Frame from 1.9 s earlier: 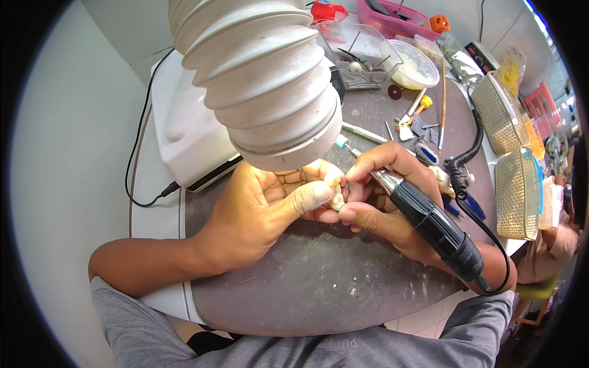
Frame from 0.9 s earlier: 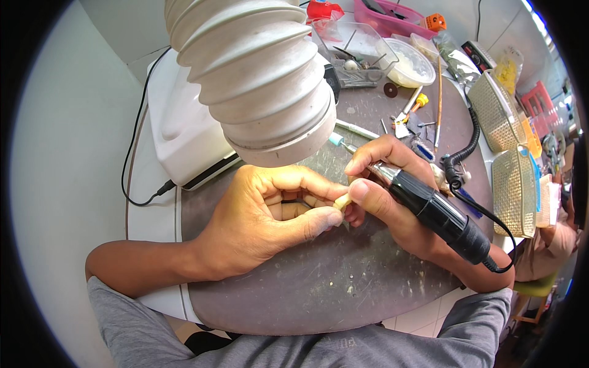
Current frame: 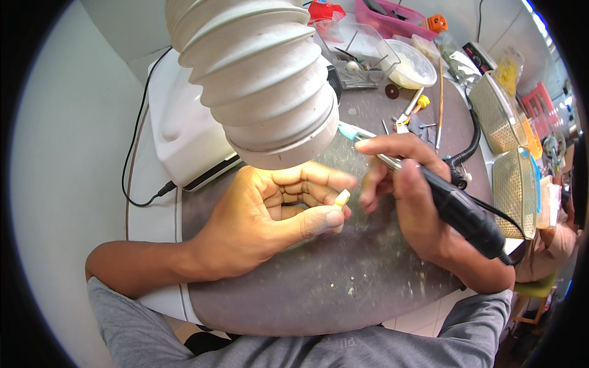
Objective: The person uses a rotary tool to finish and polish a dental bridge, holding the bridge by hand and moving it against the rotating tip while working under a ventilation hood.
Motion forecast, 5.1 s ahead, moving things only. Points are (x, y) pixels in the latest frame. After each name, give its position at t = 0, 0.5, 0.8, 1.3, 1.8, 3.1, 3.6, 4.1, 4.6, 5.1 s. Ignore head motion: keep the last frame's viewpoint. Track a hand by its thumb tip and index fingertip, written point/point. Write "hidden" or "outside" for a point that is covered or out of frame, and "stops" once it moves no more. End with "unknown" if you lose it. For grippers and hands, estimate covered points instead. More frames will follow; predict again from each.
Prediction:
cream dental bridge: (341, 204) (332, 203) (335, 205) (335, 202) (330, 201) (327, 195) (337, 204) (347, 194) (347, 194) (345, 201)
black rotary handpiece with turquoise tip: (434, 191) (419, 237) (414, 242) (416, 241) (418, 241) (420, 232) (421, 228) (420, 223) (428, 209) (419, 223)
left hand: (338, 215)/(343, 192) (325, 196)/(340, 178) (324, 198)/(339, 178) (328, 201)/(340, 178) (324, 195)/(341, 179) (318, 187)/(338, 173) (329, 193)/(333, 177) (323, 188)/(336, 181) (326, 191)/(334, 182) (329, 201)/(332, 191)
right hand: (399, 167)/(366, 153) (368, 238)/(395, 206) (365, 238)/(391, 212) (365, 232)/(391, 206) (366, 232)/(390, 203) (370, 223)/(391, 196) (358, 230)/(374, 197) (357, 204)/(375, 185) (363, 201)/(377, 180) (354, 211)/(372, 195)

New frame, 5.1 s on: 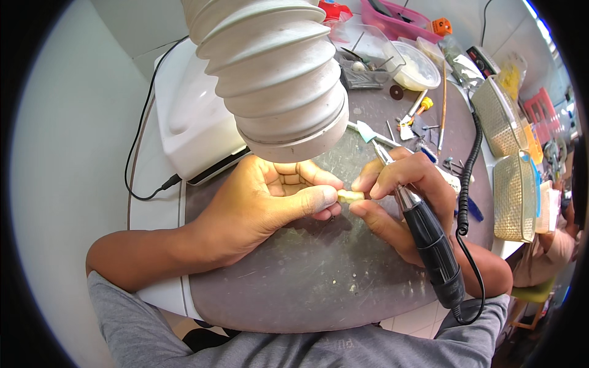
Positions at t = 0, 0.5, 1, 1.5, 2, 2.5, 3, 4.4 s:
cream dental bridge: (348, 196) (349, 187) (349, 193) (348, 193) (340, 192) (335, 197) stops
black rotary handpiece with turquoise tip: (420, 219) (428, 206) (424, 215) (424, 211) (423, 209) (424, 193) (422, 185) (423, 190)
left hand: (333, 196)/(335, 187) (329, 194)/(338, 180) (332, 197)/(338, 182) (337, 199)/(341, 179) (335, 211)/(330, 184) (328, 210)/(329, 203) (326, 211)/(331, 203) (333, 209)/(330, 189)
right hand: (356, 206)/(375, 191) (365, 198)/(382, 175) (364, 201)/(379, 183) (362, 195)/(377, 171) (351, 201)/(364, 176) (359, 191)/(364, 172) (362, 186)/(363, 169) (356, 194)/(361, 171)

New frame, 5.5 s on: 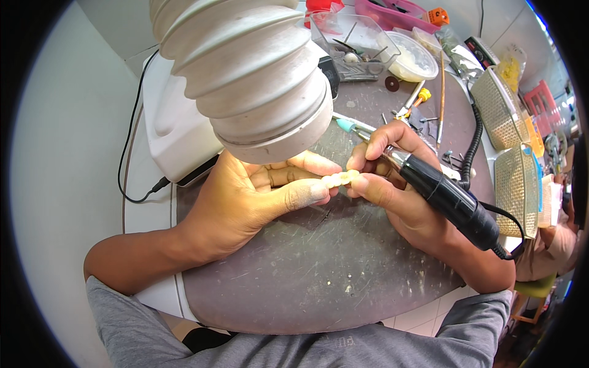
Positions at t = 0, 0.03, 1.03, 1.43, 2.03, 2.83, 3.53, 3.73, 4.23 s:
cream dental bridge: (341, 178) (340, 180) (336, 201) (333, 202) (322, 203) (320, 200) (316, 192) stops
black rotary handpiece with turquoise tip: (427, 182) (427, 184) (415, 213) (419, 206) (426, 232) (418, 232) (417, 232) (421, 225) (426, 223)
left hand: (320, 185)/(329, 170) (320, 186)/(329, 171) (327, 206)/(316, 188) (326, 208)/(324, 183) (319, 188)/(330, 184) (316, 189)/(330, 174) (310, 177)/(329, 167) stops
right hand: (358, 185)/(368, 154) (358, 185)/(368, 156) (344, 209)/(356, 189) (352, 191)/(351, 178) (374, 224)/(398, 190) (366, 230)/(385, 194) (363, 227)/(380, 192) (364, 225)/(383, 192) (372, 224)/(391, 183)

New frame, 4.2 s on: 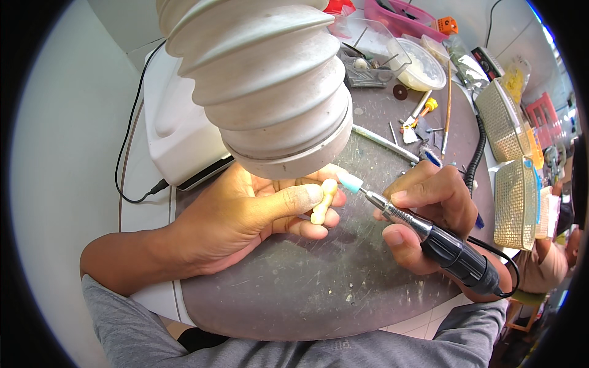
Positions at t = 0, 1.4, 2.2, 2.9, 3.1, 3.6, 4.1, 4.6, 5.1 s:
black rotary handpiece with turquoise tip: (430, 236) (417, 240) (416, 242) (421, 240) (421, 241) (414, 244) (419, 238) (425, 235) (426, 234)
right hand: (377, 235)/(398, 196) (367, 232)/(385, 198) (365, 231)/(382, 199) (367, 232)/(384, 197) (366, 231)/(385, 197) (363, 235)/(381, 204) (369, 224)/(381, 195) (372, 222)/(384, 194) (375, 227)/(386, 200)

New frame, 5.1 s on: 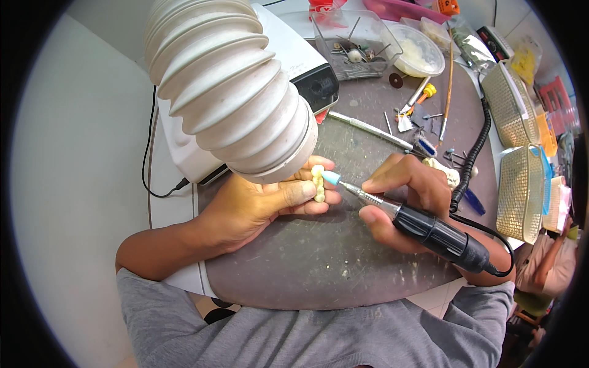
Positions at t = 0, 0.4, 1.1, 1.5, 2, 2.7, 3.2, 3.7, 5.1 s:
cream dental bridge: (318, 184) (319, 188) (319, 190) (318, 189) (330, 198) (352, 184) (353, 186) (349, 187) hidden
left hand: (314, 183)/(326, 165) (313, 187)/(328, 169) (314, 187)/(331, 172) (313, 187)/(327, 169) (327, 207)/(324, 188) (328, 198)/(337, 186) (330, 202)/(342, 188) (330, 205)/(337, 193) (314, 196)/(326, 168)
right hand: (364, 214)/(373, 190) (362, 216)/(371, 189) (361, 217)/(370, 186) (359, 221)/(366, 192) (347, 209)/(353, 190) (360, 188)/(368, 163) (358, 190)/(365, 165) (360, 192)/(367, 166) (379, 221)/(396, 190)

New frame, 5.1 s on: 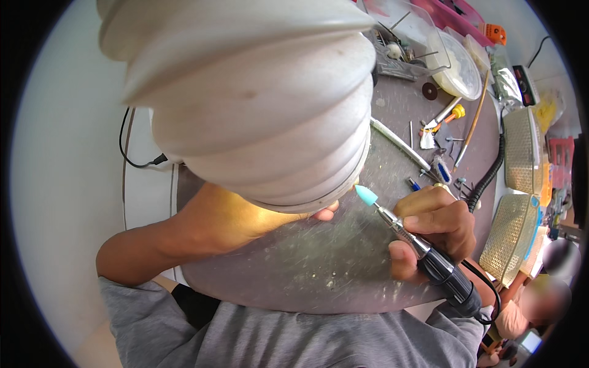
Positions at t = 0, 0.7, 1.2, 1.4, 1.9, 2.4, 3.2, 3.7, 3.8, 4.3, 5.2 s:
black rotary handpiece with turquoise tip: (429, 256) (421, 256) (414, 259) (416, 256) (427, 252) (427, 248) (423, 249) stops
left hand: (318, 200)/(335, 168) (324, 219)/(335, 173) (328, 222)/(339, 171) (326, 220)/(336, 171) (333, 217)/(343, 169) stops
right hand: (384, 243)/(413, 218) (373, 251)/(401, 220) (371, 249)/(396, 220) (371, 249)/(395, 220) (381, 246)/(403, 217) (379, 237)/(398, 214) (377, 242)/(397, 216) (373, 241)/(394, 216) stops

